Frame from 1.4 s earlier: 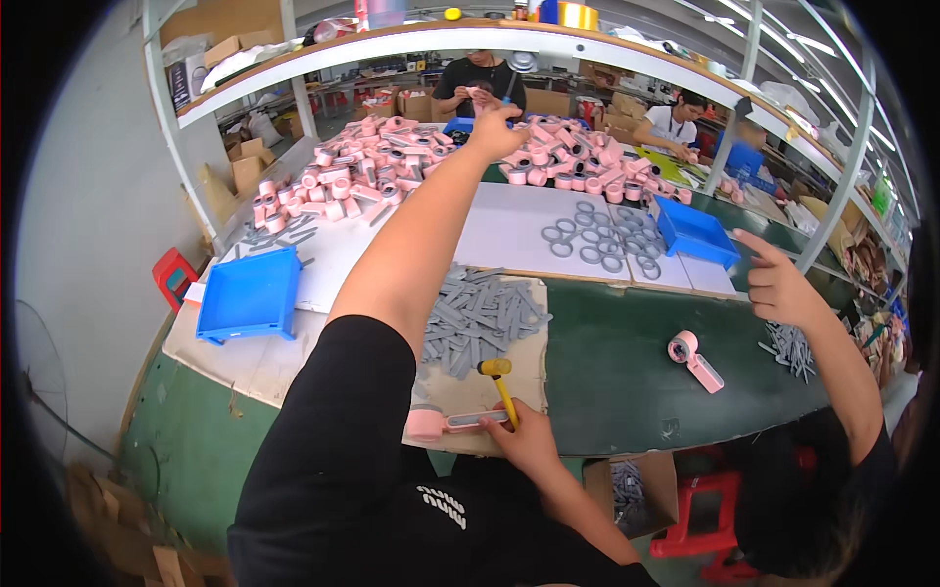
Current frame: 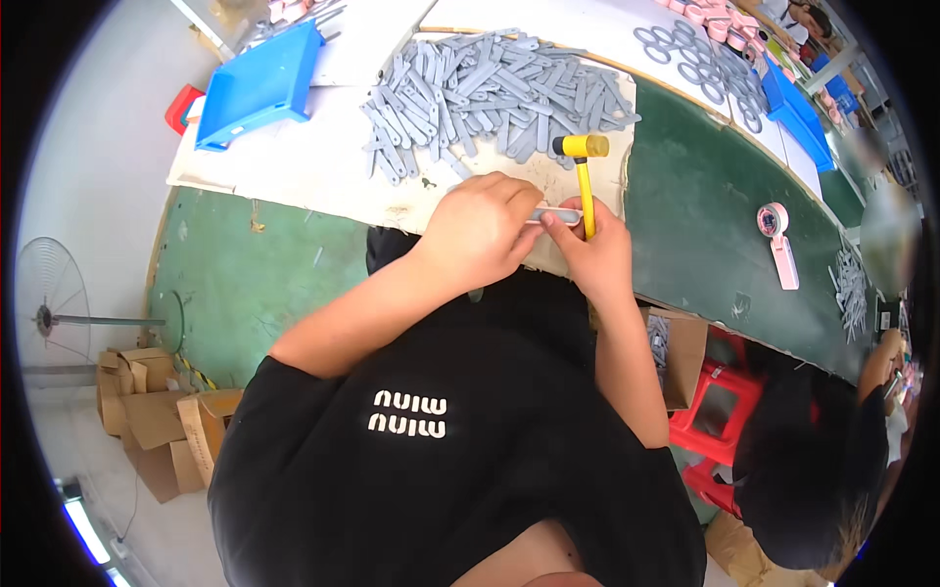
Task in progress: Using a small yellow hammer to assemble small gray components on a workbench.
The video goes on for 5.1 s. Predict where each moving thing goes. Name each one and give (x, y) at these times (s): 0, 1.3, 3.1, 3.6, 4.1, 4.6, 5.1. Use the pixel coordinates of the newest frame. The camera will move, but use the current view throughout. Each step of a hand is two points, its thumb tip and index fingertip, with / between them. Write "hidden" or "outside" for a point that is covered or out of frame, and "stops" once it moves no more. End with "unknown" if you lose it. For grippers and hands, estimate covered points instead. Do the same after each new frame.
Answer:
small yellow hammer: (585, 179) (645, 256) (615, 234) (614, 224) (610, 229) (572, 233) (674, 260)
pink handheld fan body: (538, 219) (546, 227) (573, 218) (572, 219) (568, 221) (572, 215) (493, 143)
gray plastic cover strip: (552, 216) (554, 222) (561, 210) (563, 211) (557, 213) (531, 212) hidden
left hand: (533, 225)/(535, 202) (527, 233)/(536, 221) (534, 228)/(542, 208) (533, 226)/(542, 206) (535, 229)/(542, 206) (541, 230)/(518, 161) (447, 125)/(448, 140)
right hand: (545, 219)/(563, 216) (631, 298)/(643, 249) (632, 283)/(647, 238) (621, 276)/(627, 232) (616, 278)/(621, 236) (595, 281)/(593, 231) (661, 292)/(678, 257)

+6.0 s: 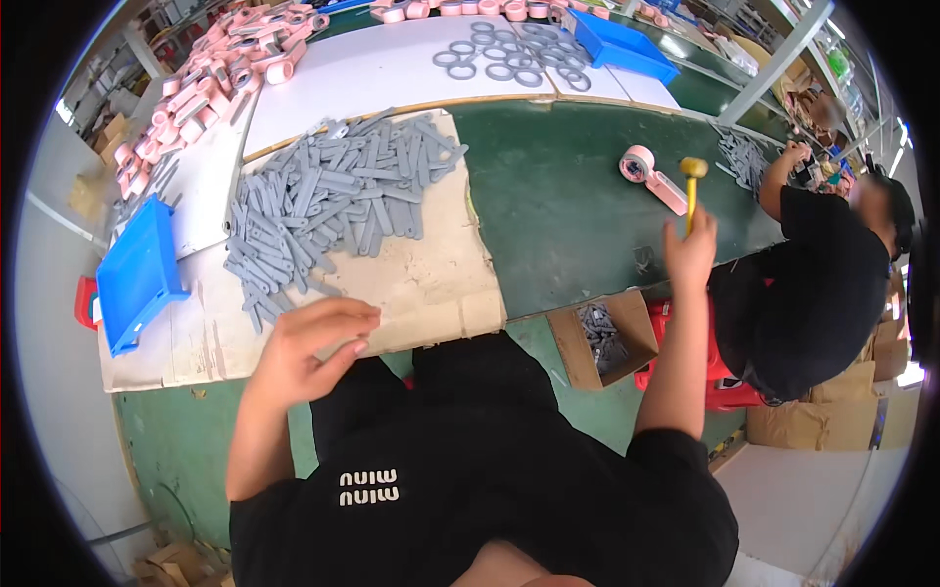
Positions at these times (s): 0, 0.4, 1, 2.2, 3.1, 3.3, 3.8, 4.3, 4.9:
small yellow hammer: (692, 191) (673, 188) (539, 240) (520, 217) (551, 268) (539, 274) (512, 276) (519, 283) (509, 252)
pink handheld fan body: (652, 179) (611, 196) (405, 295) (441, 289) (454, 291) (455, 291) (452, 294) (424, 285) (431, 279)
gray plastic cover strip: hidden hidden hidden (455, 273) (467, 275) (467, 275) (461, 278) (433, 300) (426, 278)
left hand: (359, 340)/(371, 327) (326, 317)/(329, 307) (343, 287)/(345, 279) (426, 291)/(424, 282) (435, 293)/(436, 280) (437, 292)/(436, 283) (433, 296)/(434, 284) (436, 325)/(443, 305) (406, 305)/(406, 282)
right hand: (672, 220)/(697, 198) (652, 210)/(649, 189) (504, 267)/(510, 243) (481, 267)/(483, 258) (547, 307)/(546, 266) (543, 320)/(538, 283) (535, 318)/(525, 279) (531, 324)/(524, 282) (517, 302)/(507, 258)

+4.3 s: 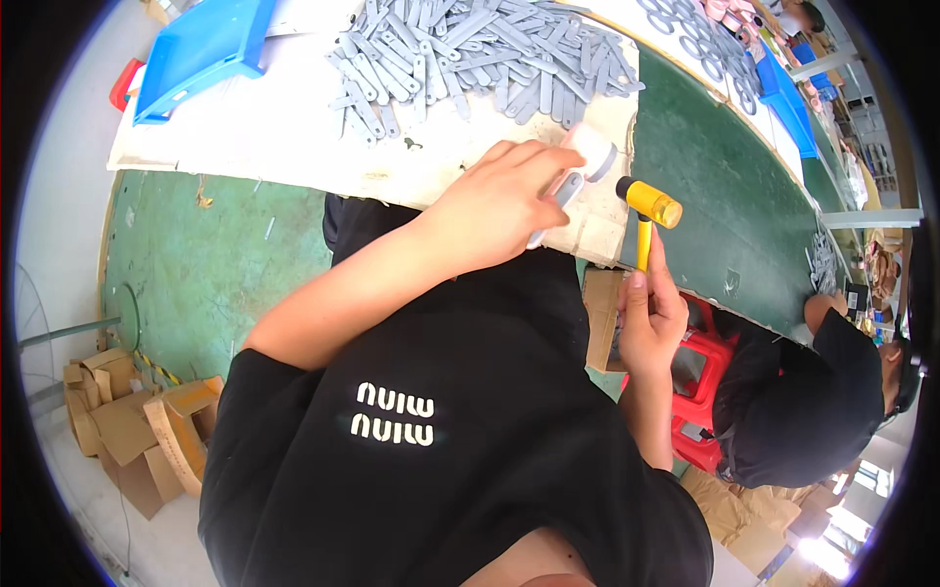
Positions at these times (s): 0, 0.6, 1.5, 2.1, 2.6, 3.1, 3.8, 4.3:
small yellow hammer: (645, 229) (659, 196) (678, 221) (592, 187) (666, 195) (671, 208) (814, 222) (671, 193)
pink handheld fan body: (573, 176) (571, 175) (564, 175) (548, 173) (475, 52) hidden hidden hidden
pink handheld fan body: hidden hidden hidden hidden (801, 225) (801, 225) (792, 231) (547, 184)
gray plastic cover strip: (561, 197) (557, 172) (542, 173) (529, 170) (448, 65) hidden hidden hidden
left hand: (550, 224)/(570, 208) (518, 188)/(534, 164) (525, 189)/(532, 154) (528, 185)/(521, 126) (421, 39)/(436, 51) outside (443, 208)/(459, 177) (448, 114)/(466, 104)
right hand: (635, 274)/(649, 231) (641, 246)/(653, 200) (637, 254)/(655, 206) (603, 240)/(601, 193) (652, 227)/(665, 192) (653, 239)/(669, 202) (795, 231)/(800, 233) (647, 194)/(616, 199)

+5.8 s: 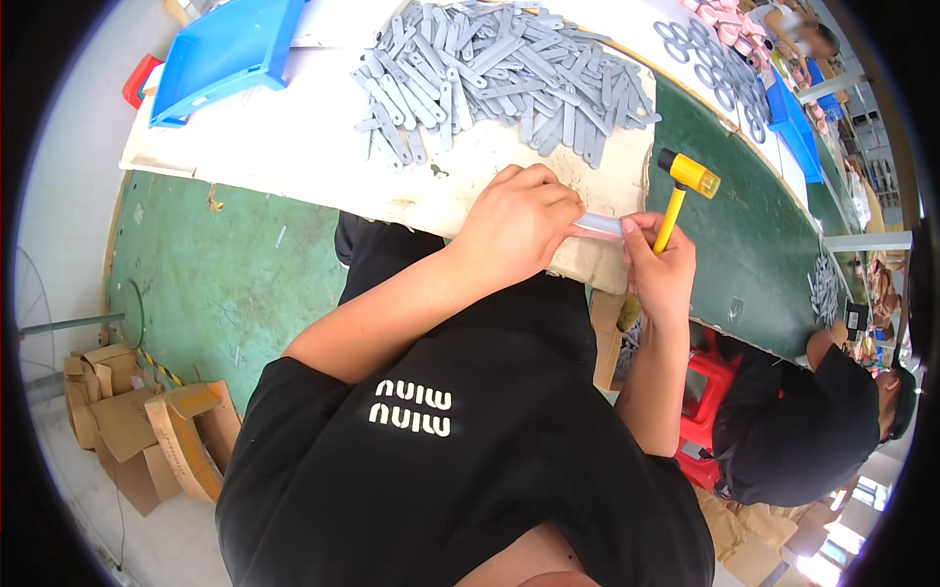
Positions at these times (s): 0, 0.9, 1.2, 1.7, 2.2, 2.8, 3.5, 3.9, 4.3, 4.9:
small yellow hammer: (676, 203) (658, 197) (651, 258) (647, 251) (670, 257) (611, 240) (661, 237) (665, 237) (644, 232) (673, 245)
pink handheld fan body: (583, 229) (608, 235) (610, 233) (609, 234) (623, 222) (603, 225) (607, 226) stops
gray plastic cover strip: (595, 223) (613, 224) (613, 224) (613, 224) (598, 220) (566, 211) (595, 214) stops
left hand: (565, 230)/(573, 215) (575, 232)/(587, 213) (578, 231)/(587, 215) (581, 230)/(587, 216) (571, 231)/(589, 240) (565, 221)/(581, 172) (555, 222)/(578, 207) stops
right hand: (626, 222)/(622, 224) (651, 246)/(662, 210) (650, 301)/(658, 266) (644, 296)/(649, 255) (657, 293)/(670, 255) (632, 286)/(639, 242) (656, 284)/(665, 242) (653, 281)/(669, 235) (643, 281)/(652, 236) (656, 288)/(675, 245)

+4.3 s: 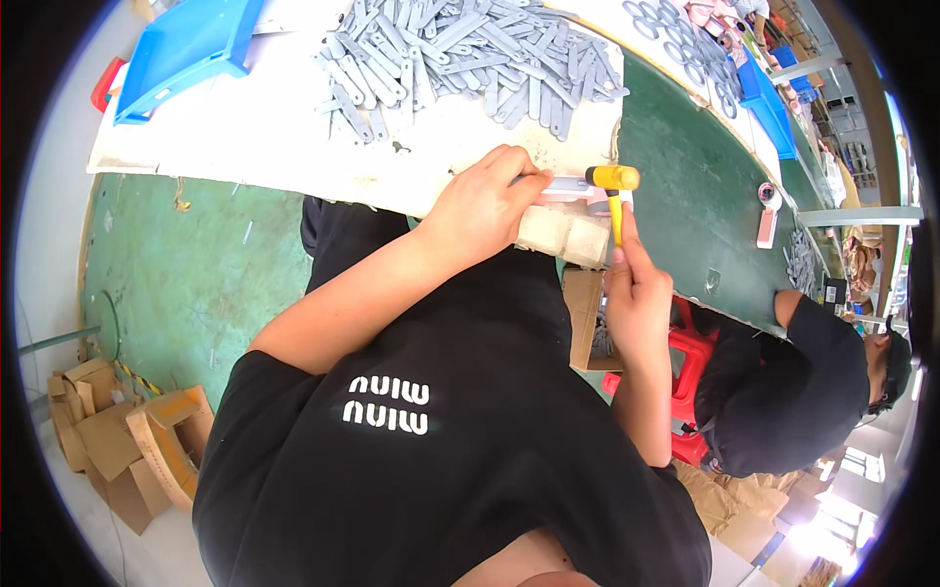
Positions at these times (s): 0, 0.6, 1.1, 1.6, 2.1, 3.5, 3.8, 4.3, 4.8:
small yellow hammer: (614, 204) (645, 217) (593, 213) (654, 221) (668, 235) (659, 208) (680, 227) (660, 242) (651, 249)
pink handheld fan body: (579, 192) (581, 197) (569, 190) (423, 4) hidden hidden hidden hidden hidden
pink handheld fan body: (767, 216) (767, 216) (767, 216) (767, 216) (767, 216) (540, 179) stops
gray plastic cover strip: (566, 185) (565, 191) (547, 186) (395, 14) hidden hidden hidden hidden hidden
gray plastic cover strip: hidden hidden hidden hidden hidden (320, 114) (315, 101) (628, 280) (564, 296)
left hand: (525, 195)/(544, 180) (519, 201)/(546, 185) (528, 202)/(531, 172) outside/(381, 5) (464, 41)/(477, 41) (322, 123)/(312, 113) (300, 87)/(298, 82) (584, 265)/(590, 259) (549, 263)/(579, 261)
right hand: (615, 254)/(623, 208) (630, 261)/(647, 216) (608, 256)/(610, 215) (647, 245)/(648, 211) (649, 259)/(660, 230) (628, 219)/(610, 195) (634, 231)/(624, 206) (604, 259)/(573, 214) (596, 278)/(560, 231)

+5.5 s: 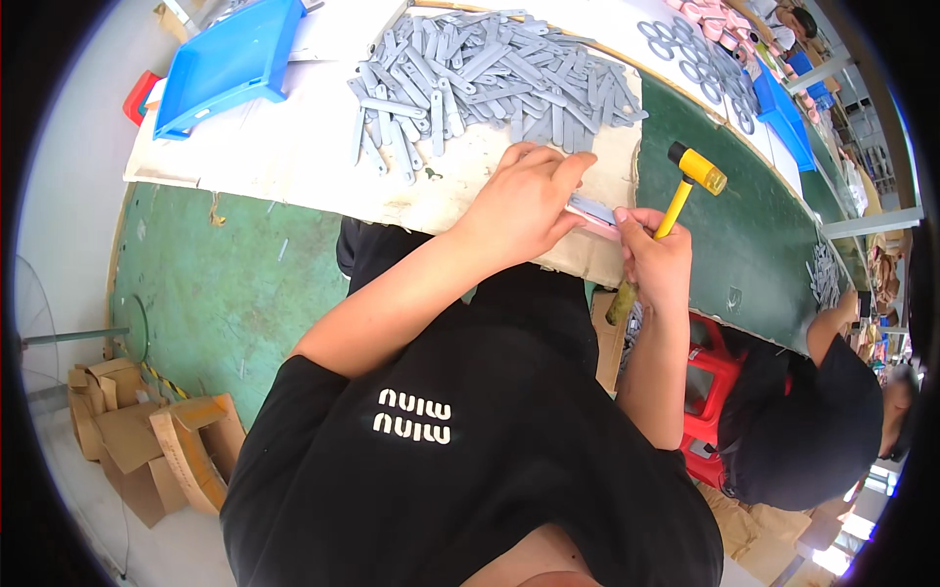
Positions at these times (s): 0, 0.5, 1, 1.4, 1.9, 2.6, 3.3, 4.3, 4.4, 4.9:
small yellow hammer: (681, 194) (666, 190) (654, 195) (646, 204) (684, 268) (679, 257) (625, 220) (708, 247) (730, 256) (619, 196)
pink handheld fan body: (579, 219) (587, 224) (599, 228) (602, 230) (600, 229) (611, 240) (582, 204) (583, 189) stops
gray plastic cover strip: (592, 210) (596, 217) (605, 220) (614, 225) (612, 223) (618, 237) (564, 202) (565, 186) stops
left hand: (574, 216)/(588, 171) (566, 216)/(574, 205) (582, 224)/(588, 208) (580, 222)/(592, 209) (578, 223)/(590, 210) (582, 230)/(597, 217) (538, 227)/(547, 189) (534, 207)/(545, 187) stops
right hand: (619, 210)/(616, 219) (614, 215)/(621, 214) (614, 216)/(620, 218) (646, 249)/(657, 211) (663, 305)/(679, 269) (667, 295)/(680, 260) (626, 266)/(629, 221) (676, 285)/(703, 235) (692, 284)/(726, 239) (635, 246)/(638, 201)

